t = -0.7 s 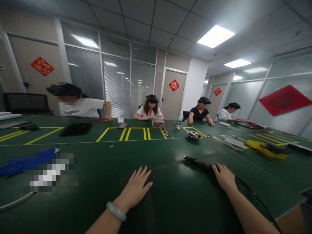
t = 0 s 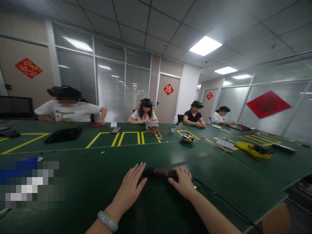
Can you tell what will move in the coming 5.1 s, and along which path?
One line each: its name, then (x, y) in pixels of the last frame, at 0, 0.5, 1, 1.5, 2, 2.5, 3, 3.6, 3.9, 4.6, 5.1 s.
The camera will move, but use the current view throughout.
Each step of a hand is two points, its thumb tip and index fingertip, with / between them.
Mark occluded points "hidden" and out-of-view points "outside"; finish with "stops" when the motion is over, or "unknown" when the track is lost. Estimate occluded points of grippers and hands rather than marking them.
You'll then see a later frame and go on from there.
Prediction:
black corded electric screwdriver: (163, 174) (121, 188) (121, 185) (110, 186) (112, 184) (112, 184) (112, 185) (111, 185) (111, 185) (192, 169) (190, 169)
left hand: (146, 180)/(145, 165) (145, 182)/(146, 168) (145, 187)/(146, 174) (134, 192)/(138, 177) (139, 186)/(140, 183) (141, 185)/(141, 183) (141, 185)/(141, 184) (139, 186)/(140, 184) (139, 187)/(144, 176) (141, 187)/(142, 170) (141, 191)/(142, 177)
right hand: (171, 180)/(173, 172) (139, 201)/(143, 171) (171, 183)/(171, 182) (154, 192)/(153, 192) (149, 183)/(149, 183) (147, 185)/(147, 185) (146, 185)/(146, 185) (144, 182)/(144, 184) (145, 182)/(144, 183) (212, 174)/(212, 178) (175, 175)/(174, 166)

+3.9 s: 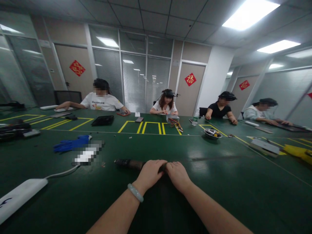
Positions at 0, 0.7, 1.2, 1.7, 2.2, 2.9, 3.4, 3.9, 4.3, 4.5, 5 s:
black corded electric screwdriver: (140, 165) (218, 167) (218, 166) (218, 166) (218, 166) (191, 163) (155, 168) (142, 165) (144, 165) (143, 165) (141, 166)
left hand: (164, 172)/(168, 164) (165, 173)/(166, 158) (165, 177)/(165, 164) (162, 174)/(164, 164) (163, 172)/(164, 163) (170, 175)/(169, 155) (167, 177)/(171, 162) (153, 171)/(158, 162) (165, 171)/(168, 165) (164, 170)/(167, 167) (163, 173)/(165, 171)
right hand: (168, 169)/(167, 170) (245, 177)/(245, 181) (200, 169)/(198, 160) (159, 179)/(159, 164) (216, 156)/(223, 153) (195, 163)/(191, 159) (174, 173)/(176, 156) (183, 185)/(183, 184) (176, 166)/(175, 168) (175, 169)/(174, 169) (174, 176)/(174, 176)

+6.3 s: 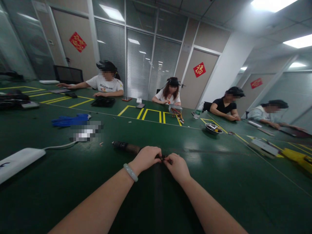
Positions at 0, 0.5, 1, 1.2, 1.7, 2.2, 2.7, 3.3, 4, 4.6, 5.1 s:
black corded electric screwdriver: (137, 150) (137, 150) (137, 149) (137, 149) (136, 150) (137, 149) (137, 149) (168, 152) (212, 160) (215, 161) (215, 161)
left hand: (161, 161)/(160, 157) (161, 160)/(161, 158) (161, 159)/(161, 157) (160, 159)/(161, 157) (160, 158)/(161, 157) (160, 158)/(161, 157) (160, 158)/(161, 157) (161, 155)/(163, 147) (160, 160)/(159, 149) (155, 165)/(159, 154) (159, 161)/(159, 149)
right hand: (166, 161)/(165, 162) (165, 160)/(165, 162) (166, 159)/(165, 161) (166, 159)/(165, 161) (166, 159)/(165, 160) (165, 158)/(164, 159) (165, 158)/(164, 156) (197, 159)/(194, 158) (233, 167)/(228, 160) (145, 168)/(147, 152) (222, 160)/(228, 153)

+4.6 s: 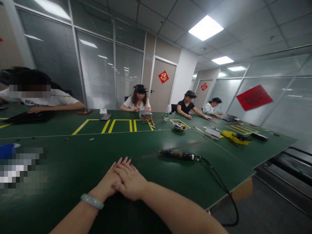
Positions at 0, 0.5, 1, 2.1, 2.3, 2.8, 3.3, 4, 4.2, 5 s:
black corded electric screwdriver: (180, 155) (180, 155) (180, 155) (114, 171) (114, 172) (110, 172) (109, 171) (99, 173) stops
left hand: (128, 179)/(132, 165) (131, 173)/(130, 160) (130, 174)/(130, 161) (136, 174)/(138, 161) (136, 173)/(139, 161) (131, 173)/(136, 162) (137, 174)/(142, 167) (132, 170)/(134, 169) stops
right hand: (112, 187)/(114, 169) (186, 152)/(189, 145) (194, 153)/(190, 153) (138, 166)/(141, 158) (152, 177)/(153, 164) (159, 170)/(157, 169) (152, 170)/(148, 170) (145, 170)/(142, 170) (144, 169)/(141, 170) (138, 169)/(134, 169)

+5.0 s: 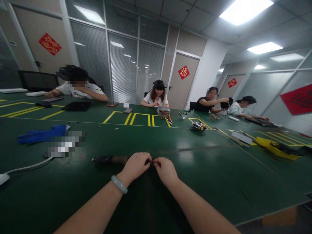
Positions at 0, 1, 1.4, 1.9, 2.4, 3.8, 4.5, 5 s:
black corded electric screwdriver: (122, 160) (120, 160) (120, 160) (121, 159) (121, 160) (205, 156) stops
left hand: (150, 163)/(151, 162) (150, 162)/(151, 161) (150, 163)/(150, 161) (149, 163)/(150, 161) (149, 163)/(150, 160) (151, 166)/(149, 152) stops
right hand: (156, 163)/(152, 162) (156, 162)/(154, 163) (156, 162)/(154, 162) (155, 161)/(153, 162) (154, 160)/(152, 160) (219, 158)/(222, 154) (150, 167)/(150, 154) (220, 153)/(219, 155)

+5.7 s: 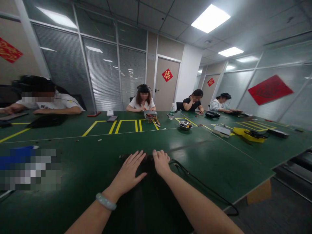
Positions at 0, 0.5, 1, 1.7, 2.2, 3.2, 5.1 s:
black corded electric screwdriver: (145, 159) (120, 167) (109, 169) (101, 173) (101, 174) (100, 174) (180, 155)
left hand: (145, 173)/(146, 154) (139, 168)/(141, 158) (128, 173)/(132, 162) (133, 170)/(135, 166) (136, 173)/(138, 171) (136, 173)/(135, 170) (138, 174)/(139, 162)
right hand: (155, 151)/(154, 155) (152, 169)/(154, 157) (159, 169)/(159, 167) (142, 165)/(141, 164) (145, 170)/(145, 170) (141, 171)/(141, 171) (197, 155)/(197, 154)

